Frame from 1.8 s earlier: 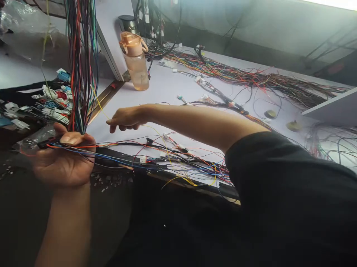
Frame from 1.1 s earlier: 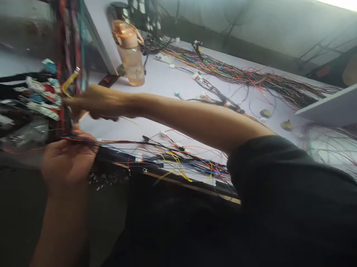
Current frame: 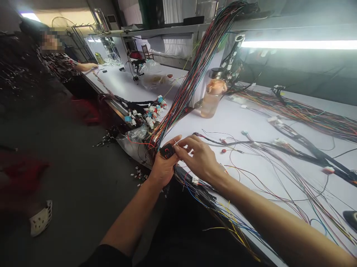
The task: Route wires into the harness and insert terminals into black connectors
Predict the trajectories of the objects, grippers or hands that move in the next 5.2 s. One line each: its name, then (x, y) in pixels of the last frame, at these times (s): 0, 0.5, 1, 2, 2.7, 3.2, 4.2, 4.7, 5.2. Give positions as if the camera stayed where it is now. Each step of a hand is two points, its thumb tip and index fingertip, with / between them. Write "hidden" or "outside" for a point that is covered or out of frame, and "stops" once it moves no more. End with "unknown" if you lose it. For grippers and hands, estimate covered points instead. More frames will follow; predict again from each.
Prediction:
loose multicolored wire harness: (206, 194) (205, 197) (206, 198) (196, 197) (203, 202) (204, 202) (208, 203) (210, 205) (213, 208)
left hand: (184, 150)/(180, 137) (165, 145)/(174, 146) (181, 154)/(180, 157) (160, 144)/(176, 144) (172, 149)/(182, 148) (168, 149)/(181, 150) (173, 149)/(183, 151) (172, 150)/(186, 150) (179, 153)/(189, 154)
right hand: (177, 147)/(177, 148) (185, 154)/(183, 159) (187, 160)/(183, 162) (185, 163)/(180, 164) (185, 161)/(183, 165) (188, 162)/(184, 165) (192, 162)/(190, 169) (193, 161)/(191, 169) (196, 163)/(192, 168)

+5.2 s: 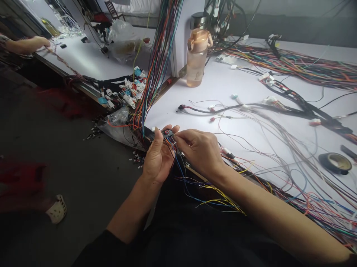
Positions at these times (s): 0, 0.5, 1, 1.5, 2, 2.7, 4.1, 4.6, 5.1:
loose multicolored wire harness: (198, 175) (200, 178) (202, 176) (204, 177) (205, 175) (207, 176) (210, 155) (204, 151) (206, 150)
black taped wire harness: (290, 112) (290, 112) (290, 112) (290, 112) (290, 112) (290, 112) (290, 105) (285, 104) (285, 104)
left hand: (158, 128)/(169, 127) (164, 131)/(173, 129) (162, 127)/(173, 126) (168, 128)/(177, 128) (168, 120)/(176, 127) (174, 122)/(179, 128) (163, 100)/(169, 103) (167, 100)/(175, 104) (165, 101)/(176, 104)
right hand: (177, 135)/(176, 142) (179, 137)/(178, 144) (181, 135)/(183, 143) (182, 135)/(182, 141) (184, 145)/(185, 157) (192, 140)/(193, 152) (190, 109)/(191, 105) (192, 106)/(193, 110) (194, 105)/(196, 110)

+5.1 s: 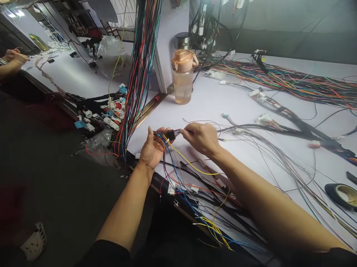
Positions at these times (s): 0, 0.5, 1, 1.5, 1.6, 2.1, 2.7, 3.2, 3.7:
black taped wire harness: (282, 132) (281, 131) (278, 127) (271, 130) (270, 130) (270, 128) (272, 127) (273, 128) (268, 127)
left hand: (149, 127)/(162, 130) (150, 127)/(163, 130) (159, 130)/(166, 129) (168, 134)/(168, 134) (167, 134)/(168, 134) (168, 136)/(168, 138) (168, 136)/(167, 134) (167, 138)/(164, 129) (152, 128)/(167, 129)
right hand: (182, 130)/(186, 133) (182, 131)/(186, 134) (182, 130)/(186, 134) (182, 131)/(183, 134) (183, 131)/(182, 133) (183, 133)/(182, 135) (184, 135)/(183, 137) (181, 139)/(181, 138) (178, 138)/(181, 142)

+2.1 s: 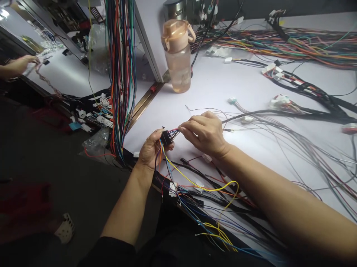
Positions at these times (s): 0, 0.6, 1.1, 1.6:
left hand: (164, 133)/(164, 135) (164, 133)/(163, 130) (163, 135)/(159, 125) (143, 125)/(161, 125)
right hand: (180, 127)/(180, 130) (181, 130)/(181, 132) (178, 134)/(179, 133) (175, 134)/(180, 138)

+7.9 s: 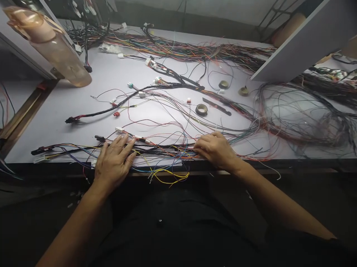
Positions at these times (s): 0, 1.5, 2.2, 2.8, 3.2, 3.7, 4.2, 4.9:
loose multicolored wire harness: (153, 152) (162, 152) (164, 151) (164, 151) (163, 152) (163, 152) (165, 152) (161, 151)
right hand: (194, 148)/(196, 150) (207, 150)/(207, 149) (208, 150)/(208, 151) (210, 152)/(210, 152) (210, 150)/(212, 151) (246, 140)/(250, 142) (262, 141)/(265, 139) (210, 159)/(203, 149)

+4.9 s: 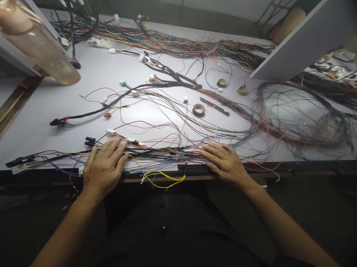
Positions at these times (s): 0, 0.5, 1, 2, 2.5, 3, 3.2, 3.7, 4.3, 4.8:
loose multicolored wire harness: (156, 154) (143, 157) (134, 162) (146, 156) (146, 156) (146, 156) (146, 156) (146, 156) (143, 150) (141, 154)
thin red wire: (142, 123) (142, 123) (142, 123) (126, 113) (123, 90) (103, 91) (98, 95) (52, 115) (54, 119) (99, 122)
left hand: (126, 156)/(128, 140) (119, 166)/(121, 151) (57, 173)/(59, 164) (93, 143)/(99, 137) (89, 132)/(83, 118) (20, 103)/(33, 100) (18, 111)/(23, 105) outside outside (40, 133)/(43, 126)
right hand: (208, 163)/(200, 153) (176, 155)/(166, 150) (126, 131)/(127, 125) (120, 112)/(124, 113) (119, 78)/(123, 83) (97, 75)/(112, 77) (42, 54)/(52, 52) (45, 111)/(46, 110) (171, 142)/(172, 140) (183, 144)/(179, 139)

